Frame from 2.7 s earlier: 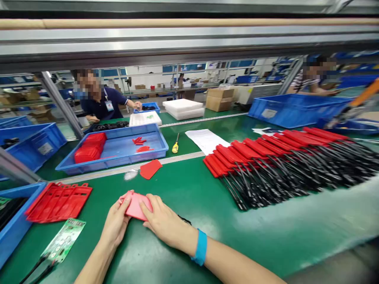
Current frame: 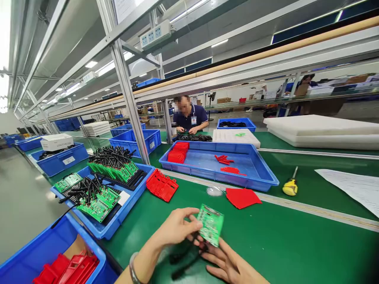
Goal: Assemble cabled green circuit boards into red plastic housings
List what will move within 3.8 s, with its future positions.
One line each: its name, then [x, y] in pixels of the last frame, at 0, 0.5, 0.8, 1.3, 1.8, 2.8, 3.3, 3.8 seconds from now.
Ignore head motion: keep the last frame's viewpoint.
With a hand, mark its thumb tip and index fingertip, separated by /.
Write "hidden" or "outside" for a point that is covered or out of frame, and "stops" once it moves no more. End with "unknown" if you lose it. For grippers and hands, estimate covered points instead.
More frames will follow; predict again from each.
green circuit board with black cables: [210, 225] [252, 224] [262, 217] [231, 224] [226, 228] [215, 219] stops
open red plastic housing shell: [168, 189] [175, 184] [209, 203] [219, 225] [220, 226] [209, 218] stops
left hand: [196, 220]/[197, 208] [183, 190]/[173, 174] [211, 199]/[212, 197] [229, 223]/[215, 198] [222, 214]/[213, 198] [214, 208]/[203, 194] [213, 207]/[203, 194] [210, 206]/[204, 196]
right hand: [238, 260]/[208, 236] [264, 228]/[230, 219] [276, 224]/[242, 224] [232, 245]/[226, 220] [235, 244]/[229, 225] [230, 249]/[232, 246] [228, 249]/[226, 256] [223, 240]/[225, 261]

